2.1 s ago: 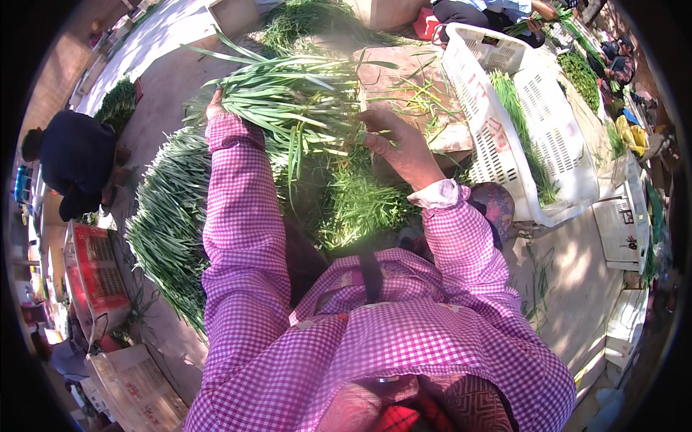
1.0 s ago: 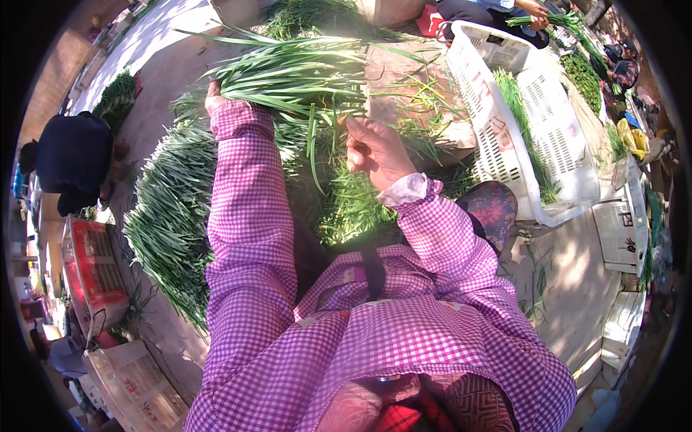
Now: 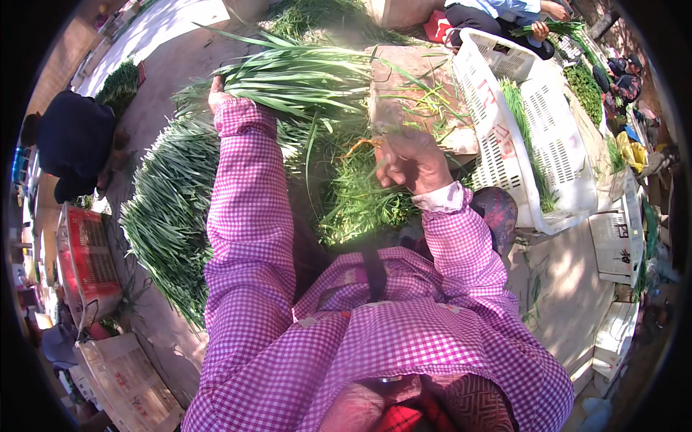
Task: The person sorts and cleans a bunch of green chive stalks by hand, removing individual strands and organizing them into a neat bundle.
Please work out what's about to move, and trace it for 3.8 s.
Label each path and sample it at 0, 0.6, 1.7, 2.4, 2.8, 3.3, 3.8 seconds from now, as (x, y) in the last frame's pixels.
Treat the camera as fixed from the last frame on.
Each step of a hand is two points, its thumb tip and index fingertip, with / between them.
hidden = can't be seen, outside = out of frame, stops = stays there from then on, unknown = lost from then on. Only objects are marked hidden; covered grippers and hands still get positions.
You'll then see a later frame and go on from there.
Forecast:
bunch of green chives: (288, 79) (302, 74) (309, 82) (299, 85) (278, 77) (280, 77) (286, 85)
left hand: (221, 77)/(233, 69) (233, 71)/(246, 64) (242, 70)/(255, 65) (231, 76)/(245, 72) (218, 83)/(235, 75) (214, 82)/(230, 70) (215, 72)/(226, 67)
right hand: (399, 134)/(392, 151) (371, 111)/(362, 113) (368, 114)/(365, 105) (400, 160)/(397, 157) (419, 167)/(418, 148) (412, 137)/(406, 134) (439, 94)/(409, 107)

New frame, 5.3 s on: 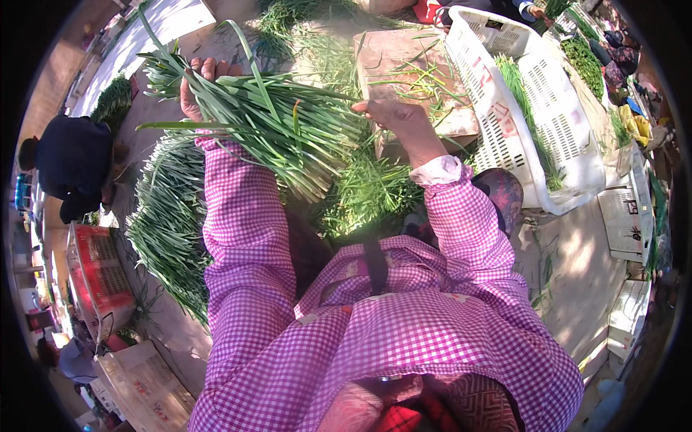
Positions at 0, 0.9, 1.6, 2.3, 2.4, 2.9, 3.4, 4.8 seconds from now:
bunch of green chives: (265, 119) (266, 113) (258, 111) (263, 109) (265, 106) (271, 104) (272, 98) (277, 84)
left hand: (184, 74)/(195, 65) (180, 74)/(192, 63) (175, 82)/(184, 74) (202, 73)/(208, 62) (198, 74)/(203, 65) (224, 61)/(230, 56) (210, 77)/(214, 73) (214, 77)/(221, 71)
right hand: (368, 110)/(362, 106) (400, 112)/(394, 108) (416, 147)/(414, 142) (378, 139)/(379, 133) (402, 140)/(401, 132) (343, 143)/(326, 129) (397, 167)/(389, 160) (404, 137)/(402, 134)

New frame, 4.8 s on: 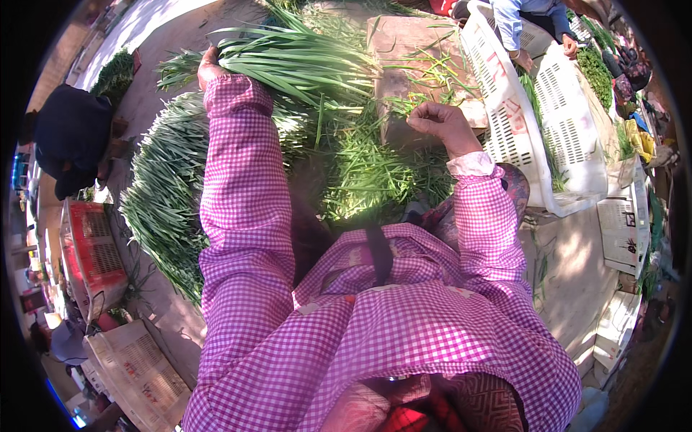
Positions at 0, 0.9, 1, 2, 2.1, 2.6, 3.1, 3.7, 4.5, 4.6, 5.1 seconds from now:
bunch of green chives: (283, 60) (303, 60) (302, 61) (302, 60) (301, 60) (269, 54) hidden hidden hidden hidden hidden
left hand: (218, 51)/(225, 46) (239, 38)/(247, 38) (231, 44)/(243, 40) (237, 46)/(248, 44) (234, 49)/(248, 44) (200, 64)/(215, 57) unknown
right hand: (413, 121)/(411, 119) (378, 92)/(376, 81) (404, 90)/(402, 85) (359, 97)/(361, 97) (368, 97)/(373, 97) (428, 135)/(431, 116) (382, 90)/(378, 89) (372, 72)/(367, 58) (474, 89)/(475, 82) (448, 94)/(451, 85) (404, 86)/(393, 83)

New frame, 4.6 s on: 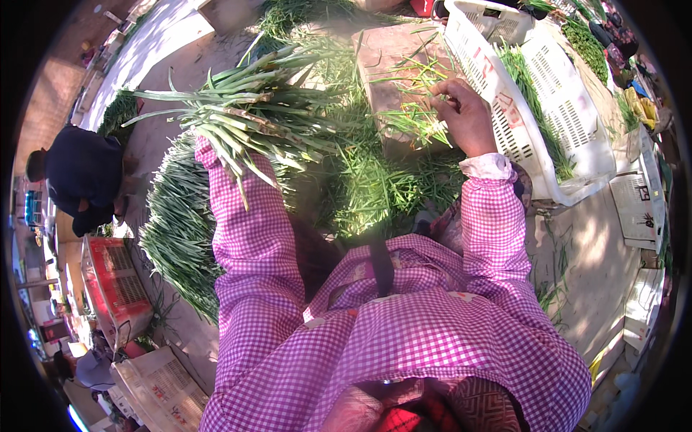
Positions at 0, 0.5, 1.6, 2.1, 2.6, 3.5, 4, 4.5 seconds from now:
right hand: (434, 101)/(436, 91) (384, 103)/(376, 101) (361, 111)/(353, 107) (352, 130)/(350, 117) (333, 102)/(331, 89) (351, 101)/(349, 85) (356, 89)/(343, 89) (462, 88)/(434, 91)

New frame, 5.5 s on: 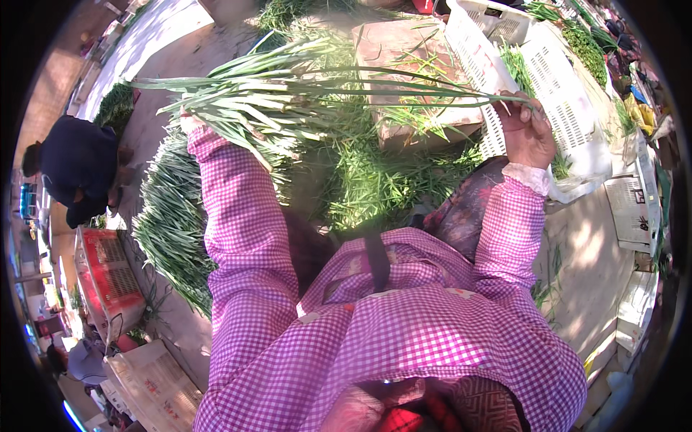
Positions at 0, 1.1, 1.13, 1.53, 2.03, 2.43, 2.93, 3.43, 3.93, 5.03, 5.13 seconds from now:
bunch of green chives: hidden (321, 126) (323, 127) (307, 114) (282, 106) (281, 103) (278, 98) (284, 97) (289, 59) (452, 93) (451, 94)
right hand: (538, 114)/(528, 117) (437, 35)/(420, 42) (431, 38)/(413, 46) (413, 74)/(408, 91) (462, 94)/(454, 102) (391, 113)/(392, 101) (406, 93)/(402, 88) (419, 68)/(413, 72) (332, 156)/(345, 77) (480, 83)/(459, 70) (478, 83)/(459, 71)

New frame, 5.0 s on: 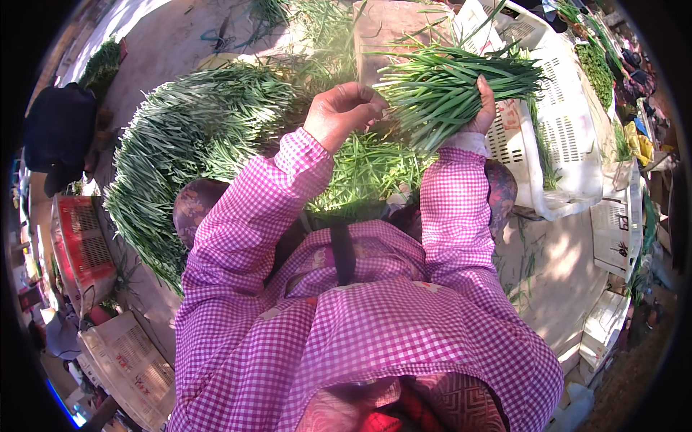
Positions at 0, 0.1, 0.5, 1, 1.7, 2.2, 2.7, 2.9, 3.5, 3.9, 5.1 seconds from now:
bunch of green chives: (452, 86) (451, 87) (446, 84) (448, 83) (492, 98) (456, 97) (433, 93) (440, 100) (445, 104) (462, 108) (419, 106)
left hand: (376, 107)/(380, 103) (389, 121)/(392, 117) (401, 132)/(397, 117) (397, 129)/(395, 117) (386, 119)/(383, 111) (391, 111)/(395, 96) (392, 125)/(373, 88) (404, 130)/(379, 99) (381, 125)/(373, 114) (293, 94)/(303, 98) (361, 138)/(375, 119)
right hand: (484, 81)/(464, 63) (483, 81)/(464, 64) (471, 77)/(458, 64) (477, 77)/(462, 63) (519, 101)/(510, 81) (491, 83)/(473, 62) (463, 72)/(440, 53) (470, 85)/(449, 65) (479, 87)/(455, 64) (491, 91)/(469, 68) (442, 88)/(414, 74)

